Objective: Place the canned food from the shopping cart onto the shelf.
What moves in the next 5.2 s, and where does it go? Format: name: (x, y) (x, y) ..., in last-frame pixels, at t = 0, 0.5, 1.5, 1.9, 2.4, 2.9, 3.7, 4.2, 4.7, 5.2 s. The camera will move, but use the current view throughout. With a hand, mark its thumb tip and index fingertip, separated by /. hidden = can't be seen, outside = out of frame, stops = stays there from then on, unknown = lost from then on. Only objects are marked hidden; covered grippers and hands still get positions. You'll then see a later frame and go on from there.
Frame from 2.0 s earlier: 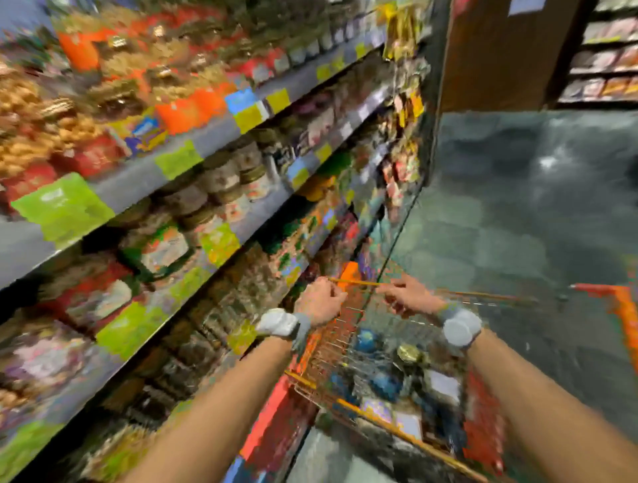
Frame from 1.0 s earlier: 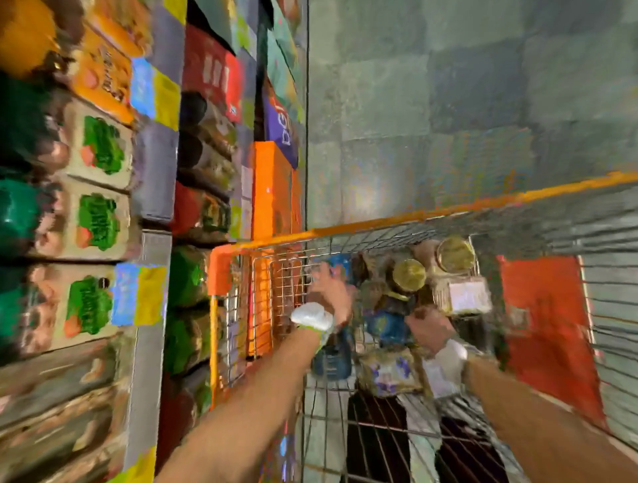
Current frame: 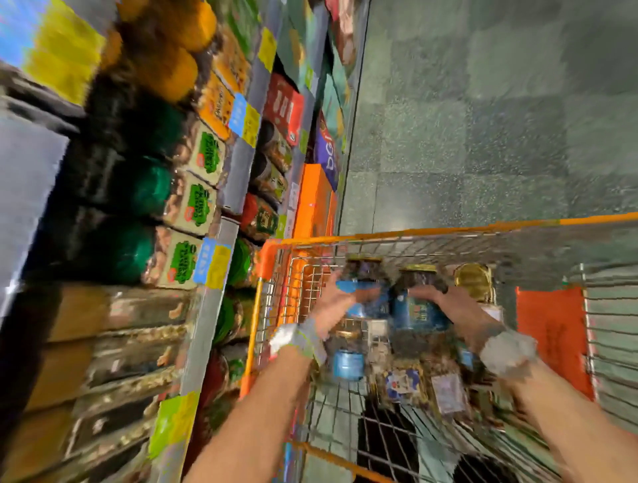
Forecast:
blue-label jar of black beans: (363, 289) outside hidden hidden hidden hidden hidden hidden hidden hidden
blue-label jar of black beans: (419, 299) outside hidden hidden hidden hidden hidden hidden hidden hidden
left hand: (373, 291)/(349, 276) outside/(290, 446) unknown
right hand: (406, 293)/(418, 295) outside/(455, 461) unknown

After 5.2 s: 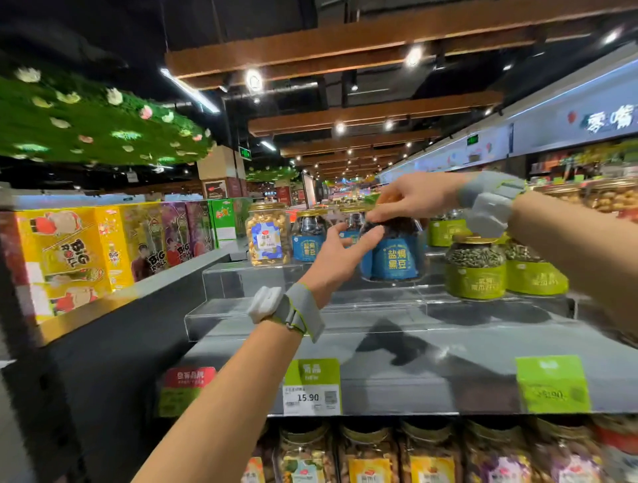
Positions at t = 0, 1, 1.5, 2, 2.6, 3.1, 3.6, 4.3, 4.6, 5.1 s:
blue-label jar of black beans: (392, 249) (418, 272) stops
left hand: (384, 227)/(351, 224) (415, 297)/(395, 274) (478, 275)/(483, 293) outside unknown
right hand: (364, 217)/(384, 224) (396, 250)/(408, 233) (494, 263)/(481, 261) unknown

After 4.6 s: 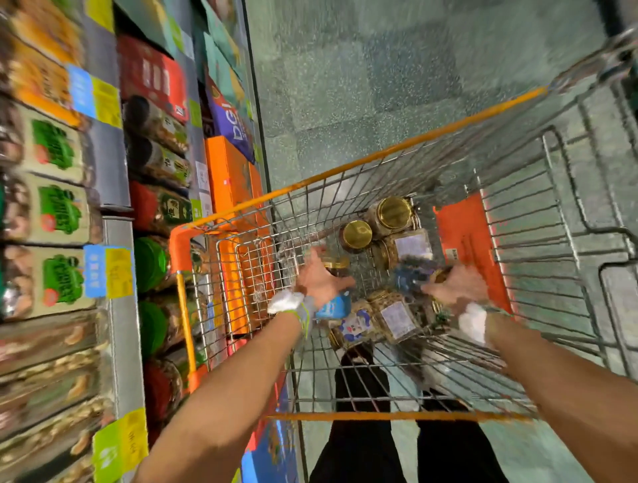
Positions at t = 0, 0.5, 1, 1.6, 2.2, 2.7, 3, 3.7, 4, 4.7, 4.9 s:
blue-label jar of black beans: (334, 292) (364, 363) hidden hidden hidden hidden hidden hidden hidden hidden hidden
blue-label jar of black beans: (419, 277) (404, 286) hidden hidden hidden hidden hidden hidden hidden hidden hidden
left hand: (362, 283)/(326, 256) (377, 297)/(325, 263) unknown
right hand: (412, 283)/(442, 276) (426, 274)/(415, 227) unknown

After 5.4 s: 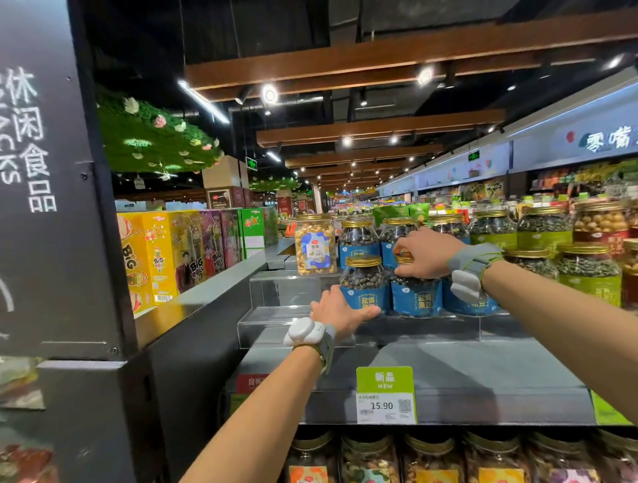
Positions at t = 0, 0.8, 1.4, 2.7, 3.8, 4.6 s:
left hand: (386, 302)/(347, 297) (499, 291)/(488, 308) unknown
right hand: (392, 269)/(395, 249) (501, 301)/(494, 284) unknown

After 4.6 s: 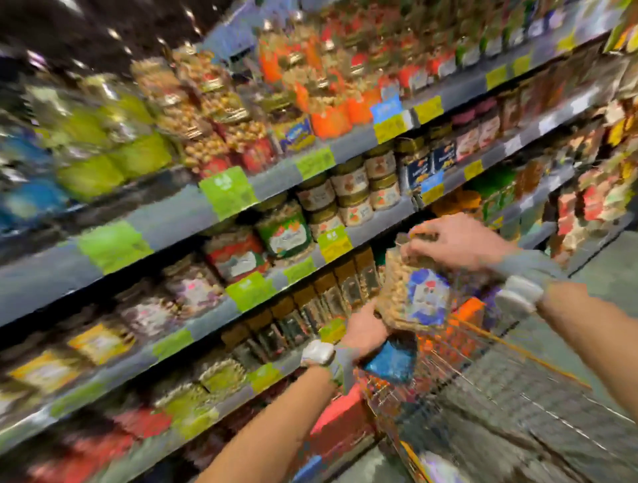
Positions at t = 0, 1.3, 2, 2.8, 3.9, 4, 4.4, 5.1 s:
blue-label jar of black beans: (392, 357) outside outside outside outside outside outside outside
clear gold-lid jar of nuts: (417, 289) hidden outside outside outside stops
left hand: (397, 312)/(391, 306) outside outside outside outside outside outside outside

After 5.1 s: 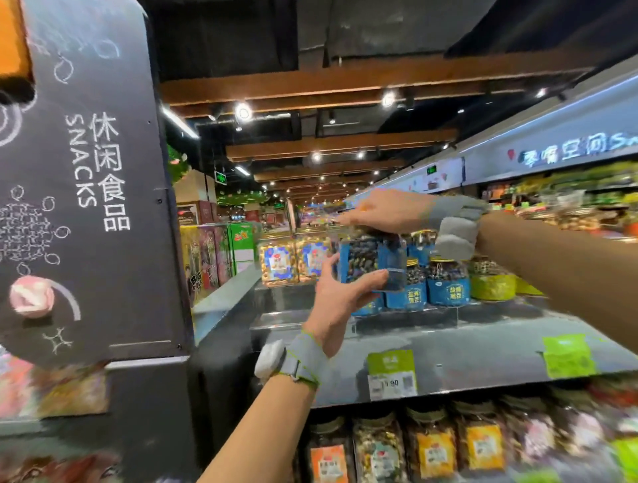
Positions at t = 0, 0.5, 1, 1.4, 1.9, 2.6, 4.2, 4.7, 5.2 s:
blue-label jar of black beans: (371, 259) (433, 256) (472, 268) (497, 283) (490, 313) (485, 316) hidden hidden hidden
left hand: (384, 276)/(357, 256) (450, 272)/(431, 266) (496, 286)/(462, 270) (458, 292)/(431, 282) (491, 341)/(462, 324) (494, 333)/(451, 319) outside outside outside
right hand: (338, 217)/(364, 230) (405, 212)/(409, 218) (443, 226)/(444, 233) (468, 257)/(479, 255) (472, 304)/(470, 269) (499, 338)/(496, 291) unknown

